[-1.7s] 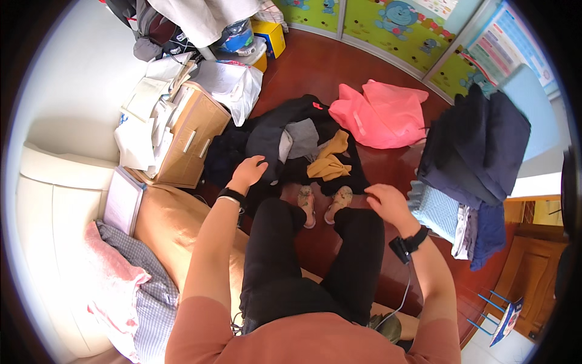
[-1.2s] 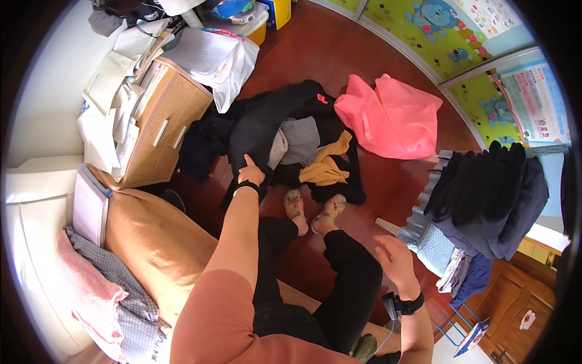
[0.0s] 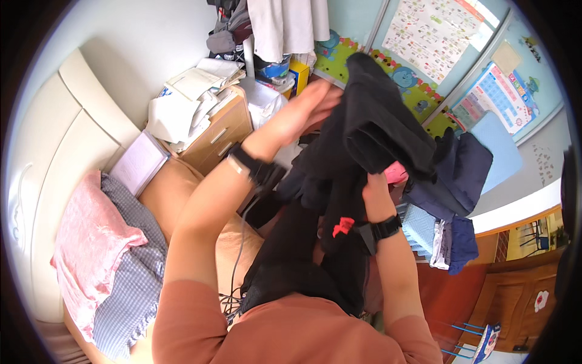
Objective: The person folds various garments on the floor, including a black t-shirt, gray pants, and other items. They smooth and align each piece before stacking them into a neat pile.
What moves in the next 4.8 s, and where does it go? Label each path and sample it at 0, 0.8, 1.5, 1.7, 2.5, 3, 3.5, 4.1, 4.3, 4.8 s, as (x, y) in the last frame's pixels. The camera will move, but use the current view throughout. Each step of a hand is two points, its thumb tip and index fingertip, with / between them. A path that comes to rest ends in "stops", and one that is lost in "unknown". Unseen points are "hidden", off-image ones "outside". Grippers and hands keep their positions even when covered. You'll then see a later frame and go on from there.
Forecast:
black sweatshirt with horned graphic: (359, 136) (322, 228) (313, 237) (323, 206) (339, 162) (313, 236) (318, 237) (328, 229) stops
left hand: (325, 97)/(332, 90) (341, 223)/(350, 221) (306, 285)/(314, 277) (272, 218)/(278, 210) (190, 106)/(197, 98) (220, 232)/(219, 222) (256, 229)/(258, 241) (241, 203)/(244, 205) (256, 211)/(259, 216) (234, 186)/(228, 184)
right hand: (367, 159)/(368, 148) (386, 194)/(384, 188) (309, 227)/(319, 225) (382, 172)/(383, 175) (474, 178)/(465, 176) (395, 269)/(393, 270) (363, 263)/(357, 272) (396, 255)/(388, 255) (384, 255)/(377, 258) (428, 250)/(429, 256)

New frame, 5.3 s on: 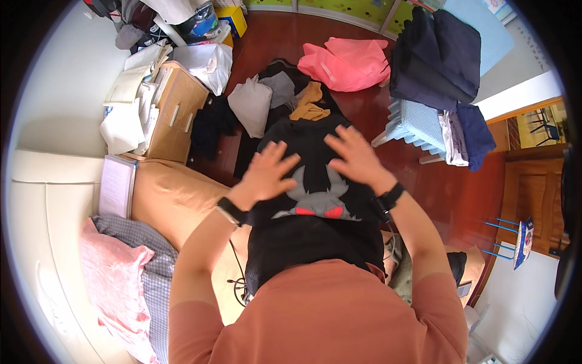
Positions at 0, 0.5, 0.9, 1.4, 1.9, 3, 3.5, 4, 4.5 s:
black sweatshirt with horned graphic: (314, 175) (312, 174) (314, 172) (330, 55) (308, 24) (355, 4) outside (471, 12) (479, 30)
left hand: (287, 183)/(290, 156) (276, 130)/(270, 123) (282, 134)/(275, 125) outside outside outside (436, 63)/(423, 49) (388, 67)/(379, 53) (394, 104)/(392, 87)
right hand: (340, 165)/(337, 141) (349, 137)/(353, 124) (353, 137)/(357, 131) (434, 2)/outside outside unknown

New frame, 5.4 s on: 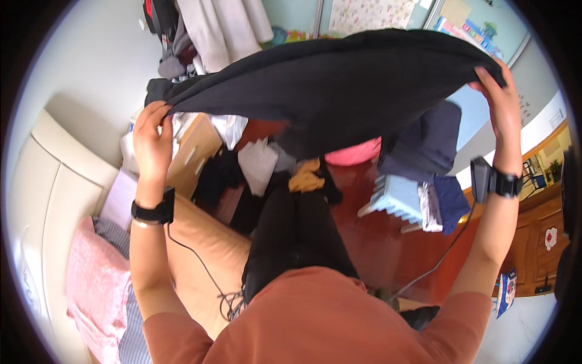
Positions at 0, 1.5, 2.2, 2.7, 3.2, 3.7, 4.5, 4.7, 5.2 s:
black sweatshirt with horned graphic: (336, 86) (339, 225) (289, 201) (305, 150) (384, 150) (451, 98) (429, 127) (435, 121) (432, 119)
left hand: (166, 118)/(167, 109) (313, 224)/(314, 209) (272, 208)/(271, 210) (226, 148)/(232, 141) (237, 185)/(247, 184) (214, 209)/(223, 208) (227, 209)/(234, 211) (232, 206)/(239, 209) (232, 209)/(240, 212)
right hand: (479, 73)/(477, 62) (410, 278)/(417, 266) (313, 229)/(306, 199) (338, 154)/(334, 144) (425, 145)/(414, 144) (488, 84)/(481, 84) (454, 145)/(453, 153) (467, 129)/(472, 131) (436, 116)/(443, 107)

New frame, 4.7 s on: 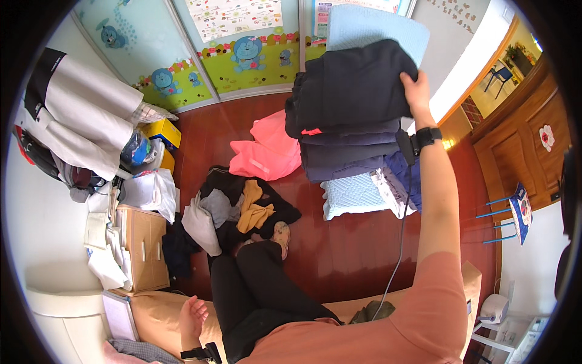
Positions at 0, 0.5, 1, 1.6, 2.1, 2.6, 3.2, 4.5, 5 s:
black sweatshirt with horned graphic: (353, 89) (347, 91) (343, 96) (341, 95) (351, 92) stops
light gray pants: (200, 225) (200, 225) (200, 225) (200, 225) (200, 225) (197, 220) (179, 233) (176, 250) (210, 265)
left hand: (186, 301)/(194, 297) (187, 302)/(197, 299) (222, 284)/(215, 273) unknown
right hand: (402, 75)/(411, 74) (351, 81)/(357, 63) (347, 87)/(349, 68) (325, 92)/(323, 83) (274, 250)/(277, 236) (289, 265)/(294, 251) (288, 270)/(292, 258) (204, 245)/(193, 225) (294, 257)/(268, 244)

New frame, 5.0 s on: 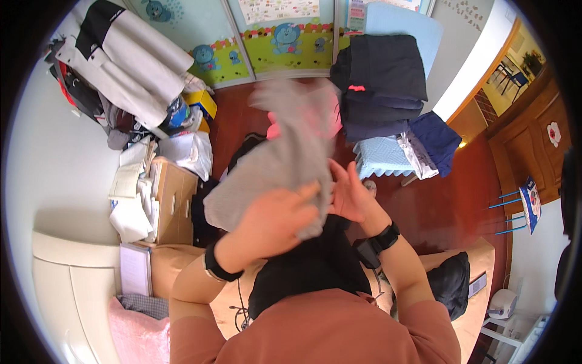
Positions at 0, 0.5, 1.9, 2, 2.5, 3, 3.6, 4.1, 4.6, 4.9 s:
light gray pants: (277, 164) (302, 212) (311, 214) (310, 212) (284, 175) (279, 179) (213, 171) (207, 184) (224, 195) (222, 201)
left hand: (292, 225)/(298, 214) (299, 264)/(308, 240) (207, 195)/(198, 187) (198, 196)/(186, 186) (268, 183)/(271, 174) (251, 180)/(260, 172) (170, 157)/(181, 140) (164, 159)/(171, 148) (193, 192)/(202, 171) (202, 180)/(198, 167)
right hand: (349, 164)/(321, 165) (325, 212)/(320, 201) (355, 202)/(351, 194) (354, 200)/(351, 192) (286, 234)/(295, 189) (300, 200)/(314, 175) (226, 166)/(217, 145) (207, 150)/(212, 132) (211, 178)/(201, 165) (212, 177)/(202, 170)

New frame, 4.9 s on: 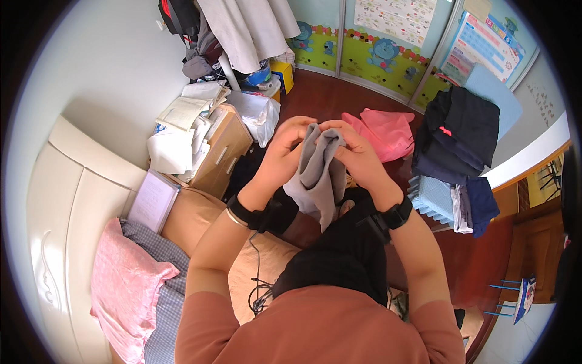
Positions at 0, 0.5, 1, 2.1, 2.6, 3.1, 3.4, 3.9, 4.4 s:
light gray pants: (317, 173) (321, 179) (313, 143) (311, 157) (313, 126) (323, 134) (360, 141) (372, 180) (390, 159)
left hand: (313, 144)/(316, 130) (320, 147)/(321, 134) (277, 135)/(269, 112) (322, 101)/(306, 91) (300, 92)/(307, 70) (295, 155)/(269, 128) (322, 213)/(325, 192) (348, 209)/(352, 193) (356, 218)/(353, 195)
right hand: (329, 146)/(321, 135) (334, 146)/(325, 131) (368, 87)/(366, 78) (317, 73)/(319, 78) (328, 110)/(320, 73) (347, 89)/(339, 68) (389, 85)/(380, 63) (498, 55)/(483, 64) (506, 46)/(486, 50)

